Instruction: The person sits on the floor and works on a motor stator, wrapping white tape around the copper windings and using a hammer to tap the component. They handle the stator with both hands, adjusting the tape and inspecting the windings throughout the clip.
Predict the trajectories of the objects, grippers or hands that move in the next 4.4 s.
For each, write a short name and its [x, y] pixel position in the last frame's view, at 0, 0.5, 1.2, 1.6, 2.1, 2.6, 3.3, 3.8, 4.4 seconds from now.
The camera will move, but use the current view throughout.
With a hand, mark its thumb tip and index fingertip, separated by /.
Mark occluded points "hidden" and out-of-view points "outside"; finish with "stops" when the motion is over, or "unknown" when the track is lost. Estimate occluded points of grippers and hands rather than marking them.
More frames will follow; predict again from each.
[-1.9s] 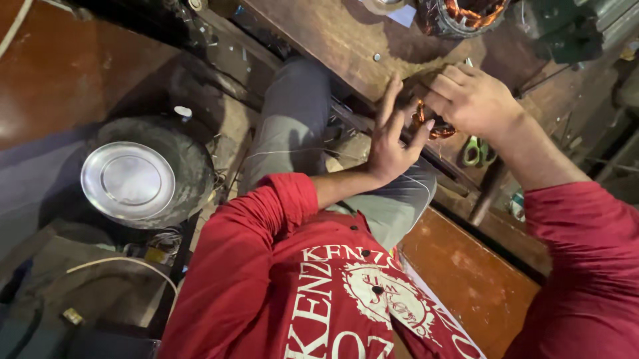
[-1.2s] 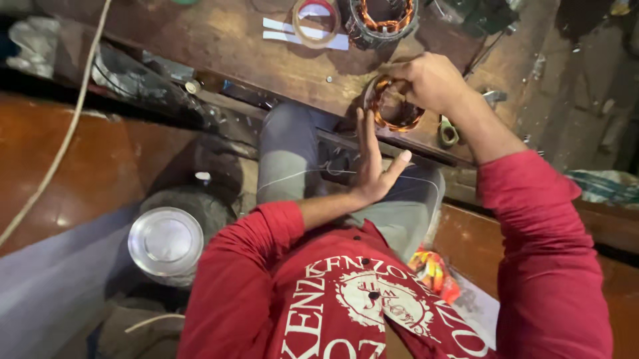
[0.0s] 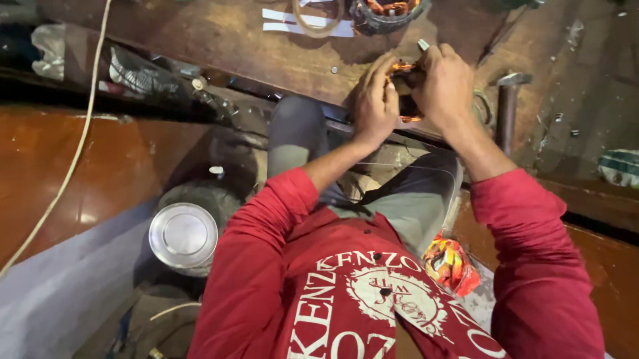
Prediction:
small copper-wound motor stator: [405, 92] [401, 88] [411, 86] [410, 85] [407, 88] [408, 83] [409, 91] [423, 85] [427, 77]
left hand: [392, 81]/[389, 52] [411, 118]/[411, 107] [383, 115]/[383, 99] [385, 111]/[382, 99] [393, 129]/[405, 92] [390, 121]/[394, 103] [386, 127]/[388, 91] [348, 121]/[348, 103] [421, 118]/[444, 109]
right hand: [413, 74]/[425, 63] [478, 57]/[476, 55] [404, 123]/[400, 104] [411, 127]/[399, 106] [445, 102]/[444, 79] [412, 125]/[406, 105] [398, 132]/[407, 91] [452, 122]/[442, 94] [439, 128]/[442, 124]

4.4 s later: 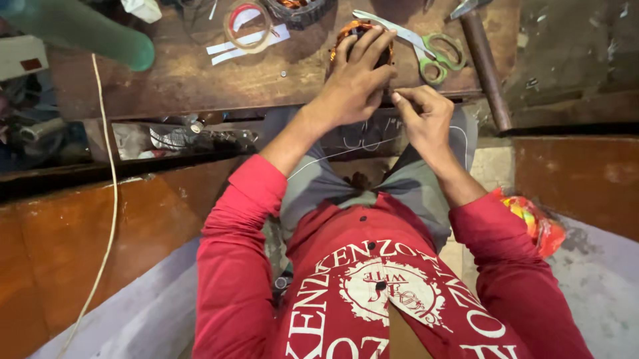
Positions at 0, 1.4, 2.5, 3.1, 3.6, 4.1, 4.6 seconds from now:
left hand: [376, 93]/[392, 75] [385, 82]/[382, 77] [383, 81]/[381, 76] [380, 81]/[379, 78] [379, 79]/[377, 77] [379, 81]/[377, 78] [379, 86]/[377, 84]
right hand: [396, 96]/[398, 90] [398, 90]/[390, 92] [395, 88]/[401, 87] [395, 87]/[392, 85] [385, 93]/[387, 91] [391, 88]/[394, 83] [386, 95]/[382, 94]

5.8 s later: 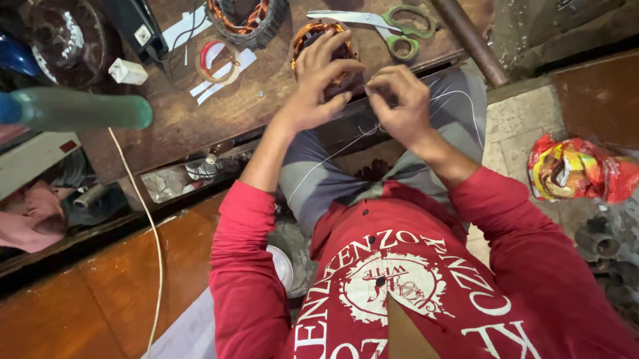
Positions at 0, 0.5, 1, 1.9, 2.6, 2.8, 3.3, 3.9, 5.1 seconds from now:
small copper-wound motor stator: [323, 51] [322, 50] [323, 52] [319, 54] [316, 57] [316, 56] [319, 67] [312, 71] [301, 72]
green-handled scissors: [380, 22] [380, 22] [380, 22] [380, 22] [380, 22] [380, 22] [380, 22] [380, 22] [413, 147]
left hand: [345, 98]/[357, 72] [346, 95]/[353, 88] [347, 95]/[351, 85] [347, 91]/[347, 84] [346, 95]/[344, 84] [348, 97]/[348, 87] [348, 100]/[352, 94] [347, 109]/[350, 98] [342, 132]/[337, 122]
right hand: [370, 90]/[373, 84] [373, 104]/[371, 101] [356, 99]/[357, 81] [415, 61]/[422, 49] [390, 100]/[387, 89] [366, 102]/[368, 88] [351, 104]/[354, 101] [387, 81]/[388, 73] [430, 172]/[403, 136]

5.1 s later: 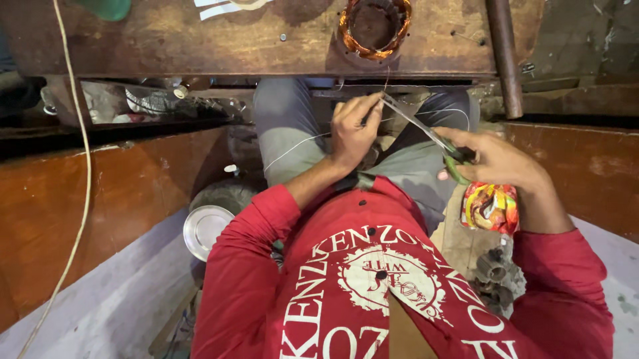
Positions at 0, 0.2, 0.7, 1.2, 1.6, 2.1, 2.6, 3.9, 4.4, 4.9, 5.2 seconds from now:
small copper-wound motor stator: [374, 27] [374, 27] [374, 27] [380, 5] [385, 15] [383, 32] [380, 30] [374, 20] [372, 16] [367, 18] [370, 14]
green-handled scissors: [439, 143] [438, 140] [455, 35] [406, 19] stops
left hand: [380, 106]/[380, 94] [377, 105]/[377, 96] outside [374, 79]/[396, 58] [394, 65]/[401, 56] [393, 70]/[402, 63] [389, 86]/[400, 72] [377, 67]/[377, 41] [375, 60]/[372, 40] [376, 63]/[371, 45] [377, 68]/[373, 44]
right hand: [450, 170]/[433, 130] [448, 172]/[433, 128] [457, 61]/[470, 31] [396, 78]/[390, 78] [406, 65]/[408, 63] [408, 74]/[412, 72] [420, 80]/[422, 78] [397, 70]/[392, 74] [415, 53]/[382, 41] [405, 43]/[387, 27] [406, 36]/[385, 31]

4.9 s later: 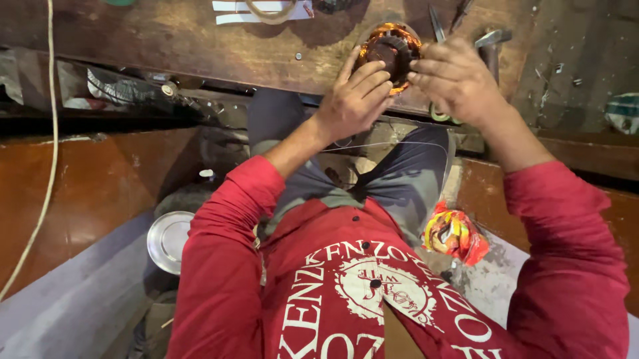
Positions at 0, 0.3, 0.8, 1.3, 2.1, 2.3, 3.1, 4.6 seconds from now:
small copper-wound motor stator: [389, 59] [392, 56] [391, 55] [368, 68] [374, 62] [374, 62] [374, 62] [383, 57]
white insulation paper strip: [264, 17] [264, 17] [264, 17] [264, 17] [264, 17] [264, 17] [248, 41] [397, 19]
left hand: [391, 101]/[391, 84] [390, 105]/[392, 84] [381, 105]/[377, 73] [309, 64]/[287, 34] [286, 50]/[274, 31] [226, 45]/[216, 33] [202, 32]/[199, 25] [366, 40]/[369, 27]
right hand: [422, 89]/[411, 73] [423, 83]/[406, 75] [420, 72]/[407, 60] [338, 23]/outside [363, 62]/[395, 15] [382, 132]/[392, 110] [372, 155]/[373, 146] [418, 45]/[412, 25]

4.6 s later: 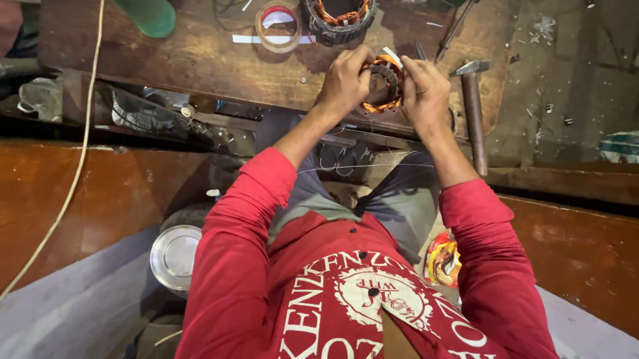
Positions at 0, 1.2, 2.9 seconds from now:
white insulation paper strip: [391, 56] [380, 61] [399, 104]
right hand: [411, 75]/[405, 58] [402, 79]/[391, 60] [420, 82]/[410, 84]

